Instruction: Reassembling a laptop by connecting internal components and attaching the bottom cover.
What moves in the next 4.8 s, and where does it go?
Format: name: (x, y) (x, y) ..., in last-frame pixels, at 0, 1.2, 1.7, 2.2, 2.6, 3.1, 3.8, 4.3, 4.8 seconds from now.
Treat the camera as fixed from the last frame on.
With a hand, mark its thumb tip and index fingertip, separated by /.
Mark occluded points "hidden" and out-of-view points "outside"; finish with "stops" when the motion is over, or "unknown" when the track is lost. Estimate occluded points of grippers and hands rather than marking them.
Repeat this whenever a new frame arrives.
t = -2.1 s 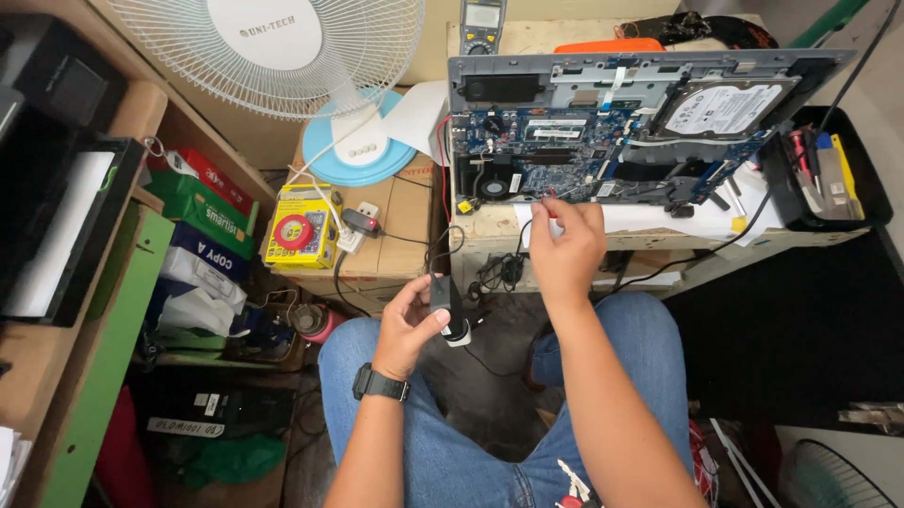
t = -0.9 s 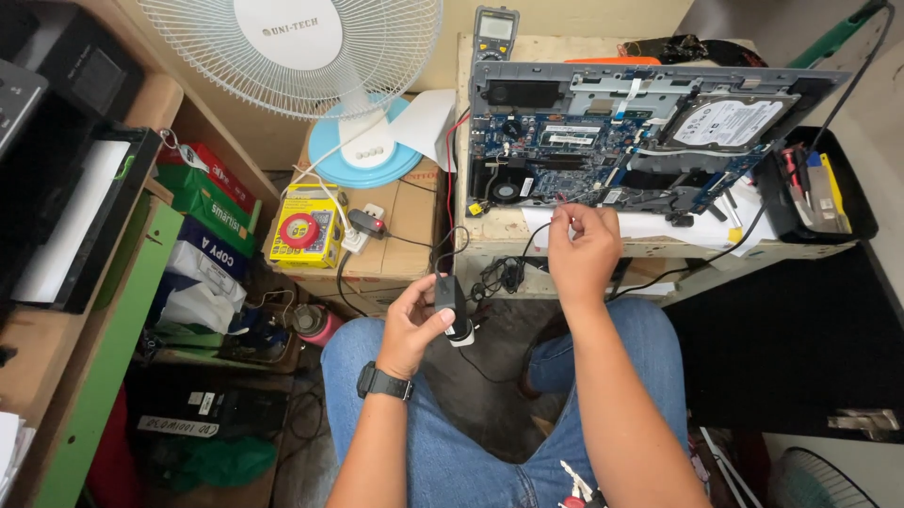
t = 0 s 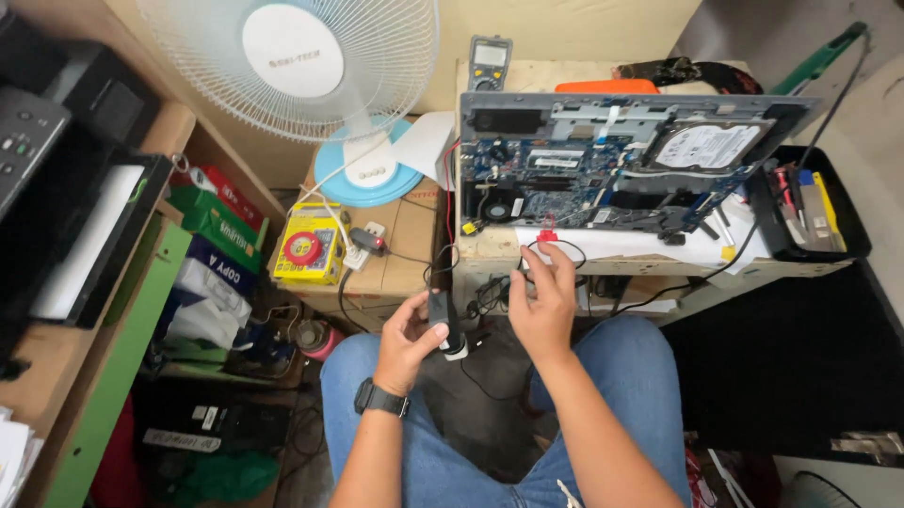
right hand: (516, 271)/(522, 250) (509, 278)/(507, 257) (486, 294)/(495, 257) (486, 294)/(494, 257) (487, 293)/(495, 256) (487, 292)/(487, 243) (487, 292)/(486, 247) (485, 292)/(487, 259) (484, 292)/(487, 265)

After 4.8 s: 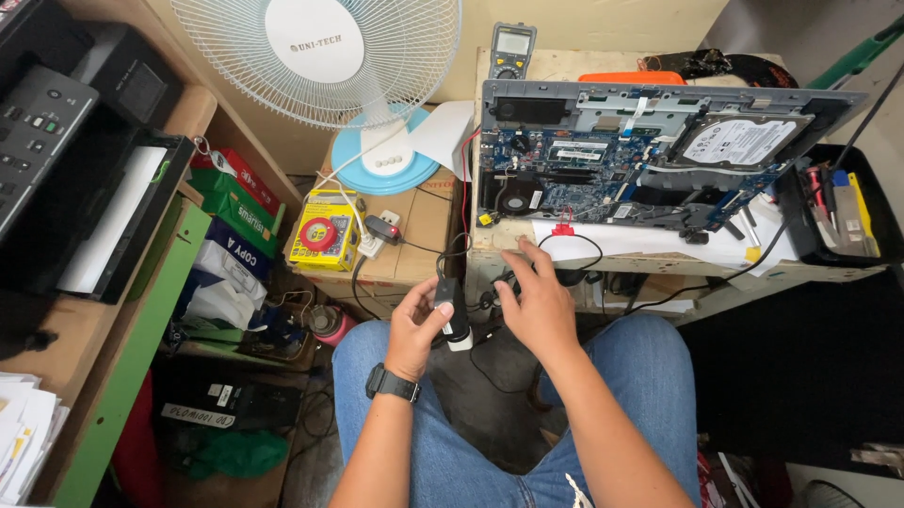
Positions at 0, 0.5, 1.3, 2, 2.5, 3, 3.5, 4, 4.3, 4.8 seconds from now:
black power adapter with white plug: (452, 312) (449, 308) (420, 224) (422, 215) hidden hidden hidden (397, 227) stops
laptop bottom cover: hidden hidden outside outside outside outside (274, 179) (296, 331) (266, 339) (320, 326)
left hand: (455, 305)/(443, 275) (453, 301)/(440, 276) (368, 225)/(364, 210) (392, 273)/(392, 266) (197, 236)/(196, 227) outside (250, 382)/(122, 317) (344, 451)/(319, 458) outside/(204, 456) (223, 500)/(224, 439)
right hand: (499, 284)/(503, 256) (480, 285)/(480, 275) (390, 230)/(426, 206) (397, 213)/(423, 197) (54, 67)/(69, 67) outside (404, 246)/(406, 184) (375, 337)/(352, 292) (406, 306)/(414, 245) (458, 296)/(465, 248)

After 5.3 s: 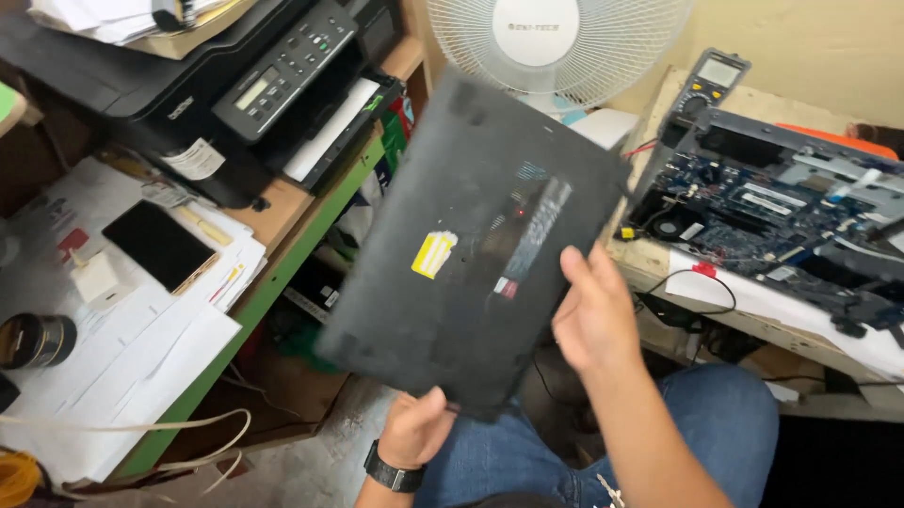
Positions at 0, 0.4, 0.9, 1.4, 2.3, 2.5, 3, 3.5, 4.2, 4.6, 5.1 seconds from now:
laptop bottom cover: (473, 247) (508, 281) (523, 327) (566, 323) (569, 327) (567, 327) (571, 332) (563, 335) stops
left hand: (438, 383)/(437, 332) (422, 373)/(429, 333) (482, 368)/(487, 328) (505, 379)/(527, 336) (514, 388)/(537, 342) stops
right hand: (566, 252)/(564, 218) (572, 233)/(566, 200) (561, 261)/(568, 220) (548, 345)/(564, 298) (539, 356)/(543, 314) (537, 356)/(541, 314) (534, 359)/(539, 312) (536, 359)/(539, 316) (544, 354)/(546, 316) (553, 351)/(558, 316) (559, 345)/(569, 314)

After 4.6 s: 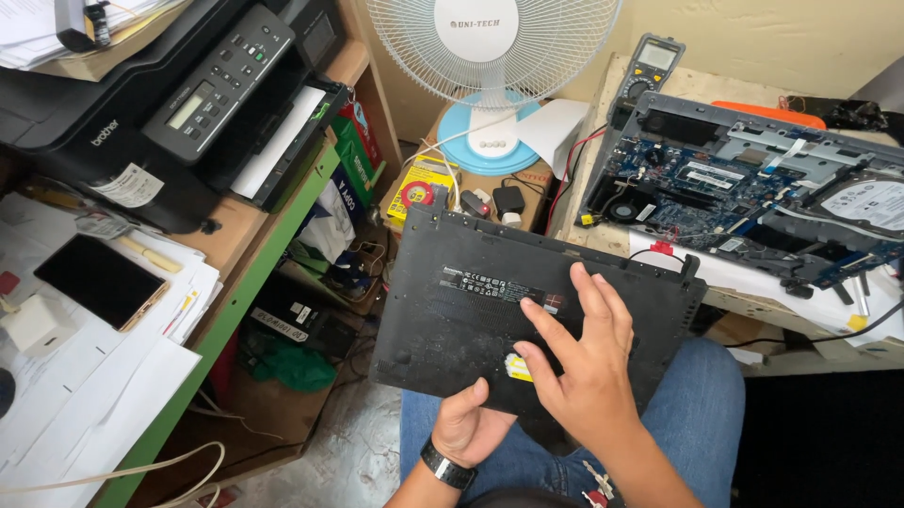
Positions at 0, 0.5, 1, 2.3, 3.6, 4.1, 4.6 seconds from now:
laptop bottom cover: (534, 325) (531, 326) (530, 327) (468, 319) (408, 255) outside outside
left hand: (487, 376)/(516, 340) (488, 379)/(512, 338) (489, 378)/(510, 337) (412, 350)/(436, 328) (421, 306)/(393, 273) outside outside
right hand: (524, 341)/(525, 306) (530, 335)/(535, 303) (530, 335)/(529, 302) (576, 327)/(606, 269) (523, 301)/(539, 242) (503, 297)/(503, 257) (479, 279)/(470, 251)

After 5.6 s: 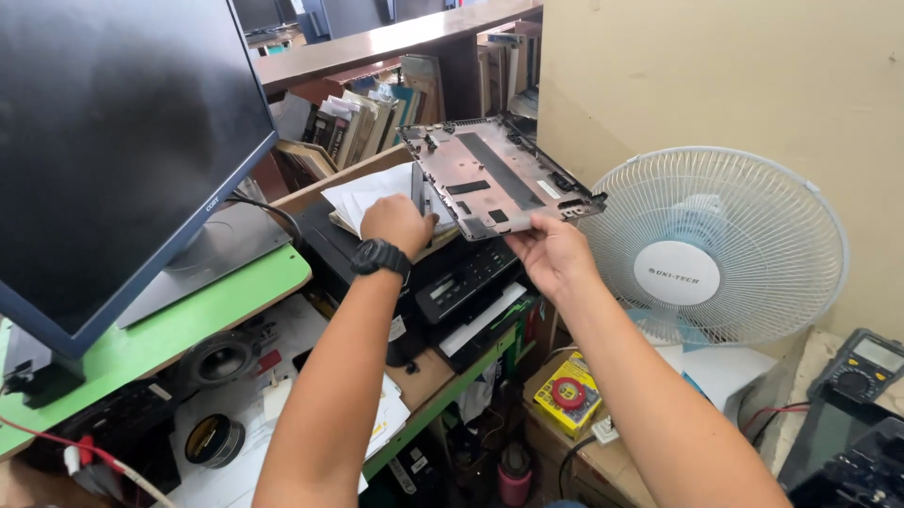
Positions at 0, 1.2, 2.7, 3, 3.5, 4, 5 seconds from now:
laptop bottom cover: (497, 175) (437, 192) hidden hidden hidden hidden hidden
long black laptop battery: (420, 190) (440, 273) outside outside outside outside outside
open laptop with exposed motherboard: (855, 459) (855, 459) (855, 459) (870, 483) outside outside outside
left hand: (432, 214)/(407, 218) (442, 344)/(446, 342) (749, 481)/(745, 467) (738, 473)/(737, 464) (738, 471)/(745, 465) (747, 486)/(755, 476) outside/(748, 497)
right hand: (531, 212)/(525, 210) (473, 227)/(465, 254) outside outside outside outside outside

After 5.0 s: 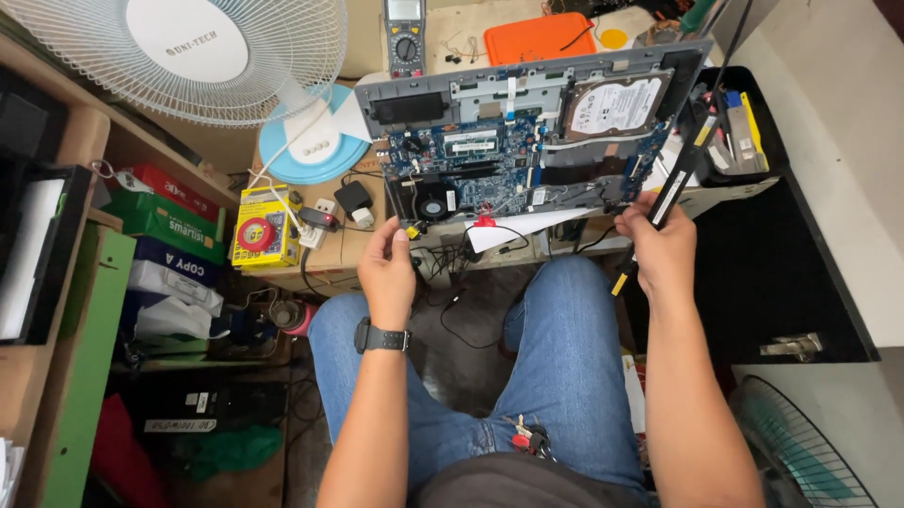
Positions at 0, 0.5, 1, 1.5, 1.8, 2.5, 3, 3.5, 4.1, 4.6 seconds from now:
long black laptop battery: (667, 200) (681, 224) (617, 267) (607, 250) (606, 252) (548, 240) (550, 231) (537, 230) (520, 230) (514, 221)
left hand: (399, 235)/(394, 220) (459, 269)/(460, 264) (490, 251)/(483, 234) (501, 242)/(479, 221) (498, 229)/(494, 226) (471, 254)/(469, 236) (455, 255)/(439, 239) (445, 253)/(448, 249) (427, 252)/(439, 260) (434, 237)/(437, 233)
right hand: (629, 210)/(638, 199) (641, 223)/(651, 209) (635, 256)/(625, 260) (619, 246)/(622, 242) (622, 244)/(620, 237) (563, 222)/(553, 226) (563, 220)/(564, 220) (555, 221)/(551, 218) (533, 218)/(528, 215) (537, 214)/(530, 222)

